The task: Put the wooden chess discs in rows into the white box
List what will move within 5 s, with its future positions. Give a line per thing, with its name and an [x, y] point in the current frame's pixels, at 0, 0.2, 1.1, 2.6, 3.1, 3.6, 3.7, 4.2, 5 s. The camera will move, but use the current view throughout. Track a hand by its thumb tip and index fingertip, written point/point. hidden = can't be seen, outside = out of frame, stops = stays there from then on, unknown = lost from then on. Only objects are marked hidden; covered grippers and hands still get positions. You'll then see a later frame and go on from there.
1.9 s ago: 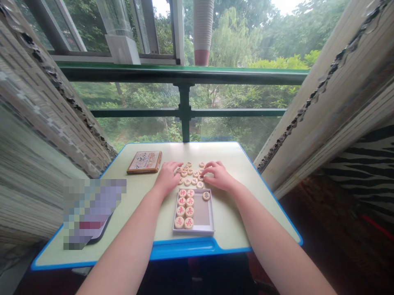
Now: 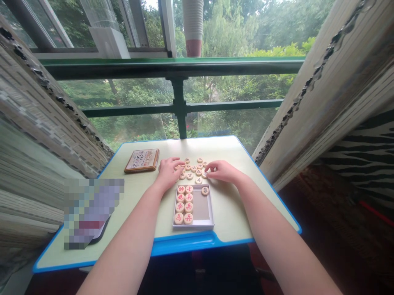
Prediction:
left hand: [183, 167]/[185, 165] [180, 167]/[184, 163] [176, 166]/[183, 162] [185, 162]/[187, 160] [183, 159]/[184, 158] [185, 161]/[187, 161] [186, 161]/[188, 160] stops
right hand: [207, 175]/[205, 173] [209, 164]/[204, 162] [201, 165]/[198, 163] [208, 165]/[200, 168] [209, 166]/[201, 168] [212, 166]/[203, 168] [212, 166]/[204, 169] [197, 163]/[191, 165] [196, 163]/[191, 161]

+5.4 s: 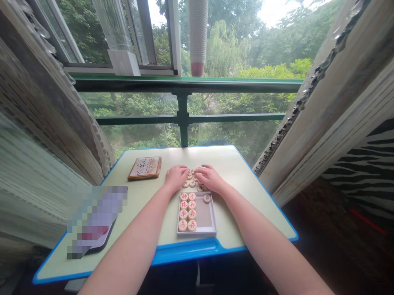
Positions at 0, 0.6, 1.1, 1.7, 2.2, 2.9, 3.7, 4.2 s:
round wooden chess disc: hidden [194, 171] [193, 171] [197, 169] [199, 173] [204, 197] [206, 203] [207, 203]
left hand: [188, 170]/[190, 171] [191, 172]/[191, 171] [191, 168]/[191, 171] [195, 171]/[196, 173] [199, 176]/[199, 171] [204, 200]/[203, 196] [205, 206]/[204, 203] [206, 209]/[206, 207]
right hand: [197, 174]/[193, 172] [197, 174]/[193, 172] [199, 171]/[192, 171] [198, 173]/[197, 167] [200, 177]/[198, 173] [207, 202]/[207, 198] [208, 206]/[208, 201] [207, 210]/[208, 206]

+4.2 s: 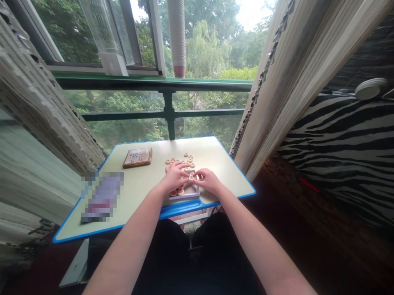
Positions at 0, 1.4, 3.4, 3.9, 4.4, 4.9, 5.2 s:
left hand: [191, 179]/[191, 179] [192, 181]/[191, 180] [178, 160]/[179, 163] [173, 155]/[175, 157] [168, 148]/[170, 145] [169, 157]/[172, 155] [170, 159]/[173, 157]
right hand: [192, 180]/[193, 178] [195, 178]/[194, 177] [194, 180]/[191, 179] [197, 174]/[193, 174] [184, 158]/[181, 157] [177, 155]/[174, 155] [175, 157]/[173, 157]

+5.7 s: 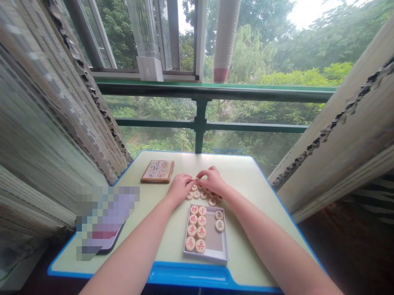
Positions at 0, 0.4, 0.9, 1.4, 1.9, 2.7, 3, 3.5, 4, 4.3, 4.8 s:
round wooden chess disc: [196, 181] [195, 177] [194, 175] [193, 177] [194, 174] [207, 183] [209, 188] [217, 201] [220, 209] [221, 214] [221, 215]
left hand: [193, 182]/[194, 182] [192, 178]/[193, 180] [192, 177]/[193, 180] [192, 177]/[193, 173] [193, 177]/[191, 175] [204, 186]/[204, 180] [206, 193]/[207, 188] [214, 205]/[215, 199] [219, 213]/[218, 207] [221, 216]/[220, 210] [219, 217]/[219, 214]
right hand: [198, 181]/[196, 179] [198, 179]/[194, 174] [196, 178]/[193, 173] [195, 178]/[193, 174] [196, 176]/[193, 172] [209, 185]/[207, 180] [211, 191]/[210, 187] [219, 206]/[217, 200] [222, 215]/[221, 207] [222, 217]/[220, 210] [222, 218]/[221, 211]

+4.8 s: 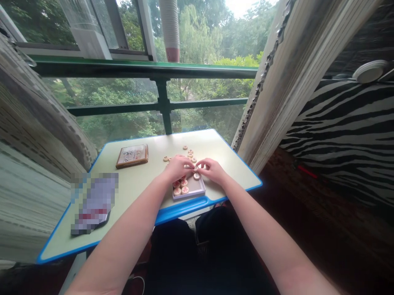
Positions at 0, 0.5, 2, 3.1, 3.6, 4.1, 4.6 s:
left hand: [195, 169]/[195, 168] [195, 170]/[194, 169] [194, 170]/[194, 170] [194, 169]/[194, 169] [186, 160]/[186, 159] [170, 153]/[172, 151] [171, 153]/[174, 152]
right hand: [197, 170]/[196, 166] [198, 169]/[194, 167] [198, 169]/[195, 168] [198, 169]/[195, 168] [199, 167]/[196, 166] [185, 152]/[182, 151] [185, 156]/[182, 156]

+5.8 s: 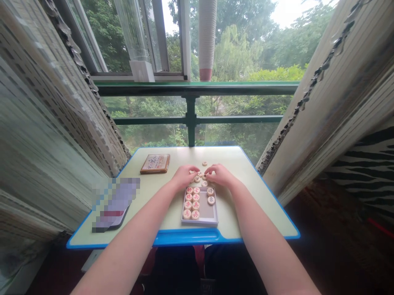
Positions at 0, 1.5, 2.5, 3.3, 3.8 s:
left hand: [196, 173]/[199, 172] [194, 173]/[200, 173] [200, 172]/[201, 170] [200, 173]/[199, 170] [205, 182]/[204, 179]

